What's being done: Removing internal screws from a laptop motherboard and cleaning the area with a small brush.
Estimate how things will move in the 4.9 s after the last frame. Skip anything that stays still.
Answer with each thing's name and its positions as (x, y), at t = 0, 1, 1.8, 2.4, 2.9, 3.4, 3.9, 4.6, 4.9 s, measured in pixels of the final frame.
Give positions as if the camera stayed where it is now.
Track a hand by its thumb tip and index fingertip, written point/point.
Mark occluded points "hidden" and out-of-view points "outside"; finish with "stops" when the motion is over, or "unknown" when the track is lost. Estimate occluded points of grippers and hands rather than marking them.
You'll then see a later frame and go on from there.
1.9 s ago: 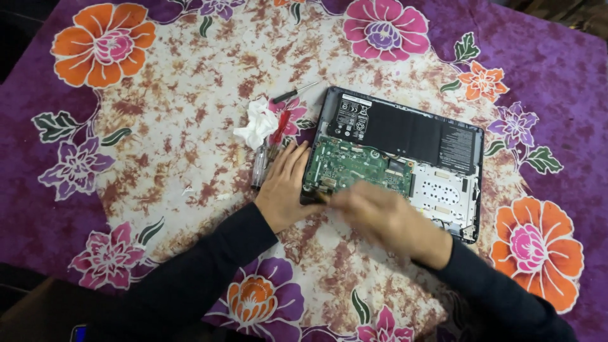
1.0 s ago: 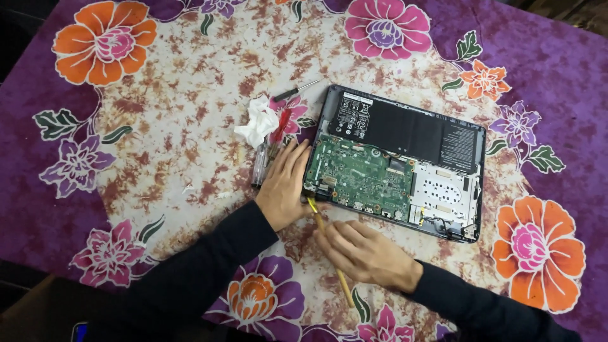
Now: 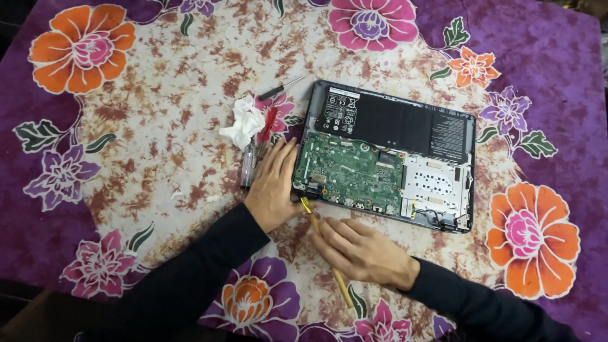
small wooden-handled brush: (328, 251) (350, 262) (354, 259) (364, 267) (369, 267) (379, 271) (382, 274) (379, 270) (375, 269)
right hand: (327, 244)/(311, 234) (344, 256)/(337, 243) (347, 257)/(340, 239) (357, 259)/(352, 246) (362, 257)/(355, 245) (373, 262)/(367, 249) (374, 261)/(370, 254) (371, 263)/(369, 251) (369, 261)/(364, 249)

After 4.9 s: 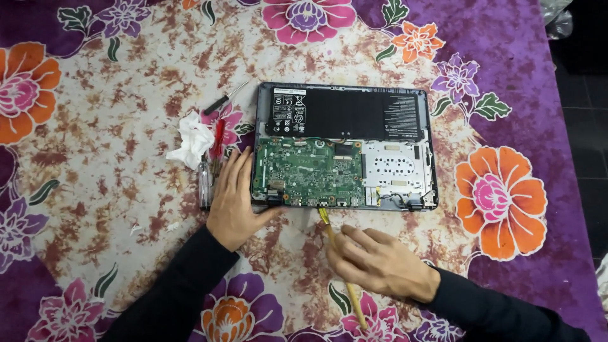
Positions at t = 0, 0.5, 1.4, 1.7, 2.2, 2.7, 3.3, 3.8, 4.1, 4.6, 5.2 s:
small wooden-handled brush: (344, 268) (346, 268) (367, 269) (369, 267) (371, 263) (372, 264) (383, 263) (383, 258) (388, 258) (396, 253) (403, 254)
right hand: (338, 260)/(330, 250) (337, 262)/(332, 250) (363, 258)/(353, 248) (363, 260)/(352, 246) (363, 262)/(353, 246) (366, 257)/(354, 241) (380, 258)/(367, 244) (381, 256)/(367, 242) (385, 253)/(371, 240) (391, 250)/(376, 237) (390, 244)/(384, 234)

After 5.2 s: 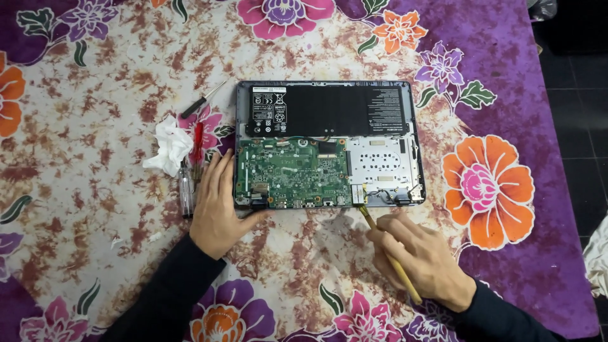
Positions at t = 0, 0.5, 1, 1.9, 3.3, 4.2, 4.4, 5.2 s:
small wooden-handled brush: (390, 254) (395, 249) (395, 249) (329, 260) (256, 141) (283, 83) (269, 95) (328, 81)
right hand: (377, 244)/(370, 234) (383, 241)/(369, 235) (382, 240)/(372, 238) (327, 258)/(313, 243) (247, 141)/(242, 141) (272, 85)/(265, 82) (264, 95)/(264, 115) (319, 74)/(319, 103)

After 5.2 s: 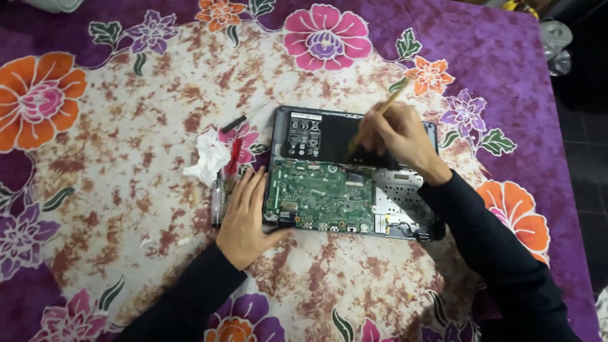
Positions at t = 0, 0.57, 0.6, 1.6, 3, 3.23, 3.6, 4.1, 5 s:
small wooden-handled brush: (377, 116) (402, 123) (399, 125) (229, 177) hidden hidden (235, 160) (235, 160) hidden
red-handled screwdriver: (234, 159) (234, 159) (234, 159) (234, 159) hidden (230, 168) (290, 115) (320, 115) (306, 117)
left hand: (297, 234)/(266, 175) (296, 234)/(266, 175) (296, 234)/(266, 174) (293, 228)/(268, 185) (286, 232)/(259, 182) (281, 224)/(255, 186) (275, 214)/(251, 179) (268, 170)/(273, 154) (272, 143)/(286, 141)
right hand: (366, 108)/(360, 133) (391, 118)/(383, 136) (389, 121)/(382, 140) (241, 171)/(240, 172) (224, 168)/(227, 162) (233, 163)/(231, 157) (267, 141)/(269, 125) (312, 114)/(310, 117) (297, 119)/(296, 120)

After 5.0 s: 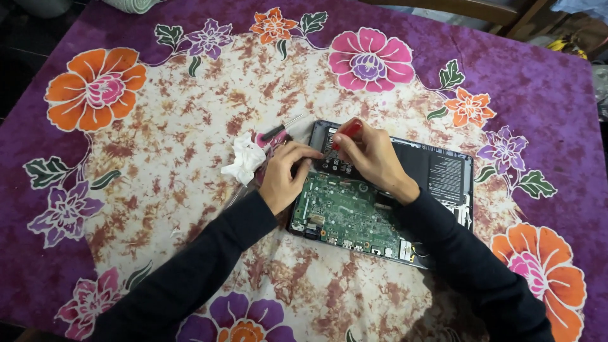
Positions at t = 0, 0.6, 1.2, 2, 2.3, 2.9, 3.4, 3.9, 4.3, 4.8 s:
red-handled screwdriver: (344, 136) (329, 137) (329, 141) (330, 140) (332, 147) stops
left hand: (308, 156)/(322, 156) (317, 156)/(321, 134) (331, 156)/(329, 139) (336, 149)/(324, 139) (337, 155)/(330, 145) stops
right hand: (336, 137)/(335, 137) (321, 147)/(322, 145) (325, 141)/(324, 131) (326, 141)/(326, 138) (334, 145)/(330, 149) (333, 149)/(336, 155) (333, 145)/(332, 151) (334, 147)/(335, 145) (336, 145)/(333, 149) (326, 151)/(329, 144)

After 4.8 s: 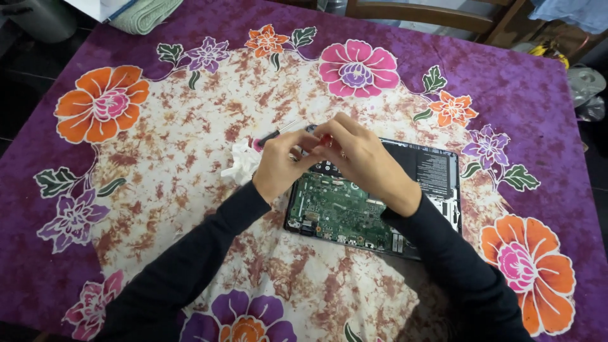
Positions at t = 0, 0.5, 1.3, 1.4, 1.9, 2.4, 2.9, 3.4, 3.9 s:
right hand: (316, 147)/(318, 140) (318, 143)/(316, 136) (317, 145)/(308, 136) (316, 143)/(307, 138) (320, 138)/(309, 131) (320, 143)/(315, 140) (321, 145)/(318, 135) (319, 145)/(314, 143) (321, 141)/(313, 135)

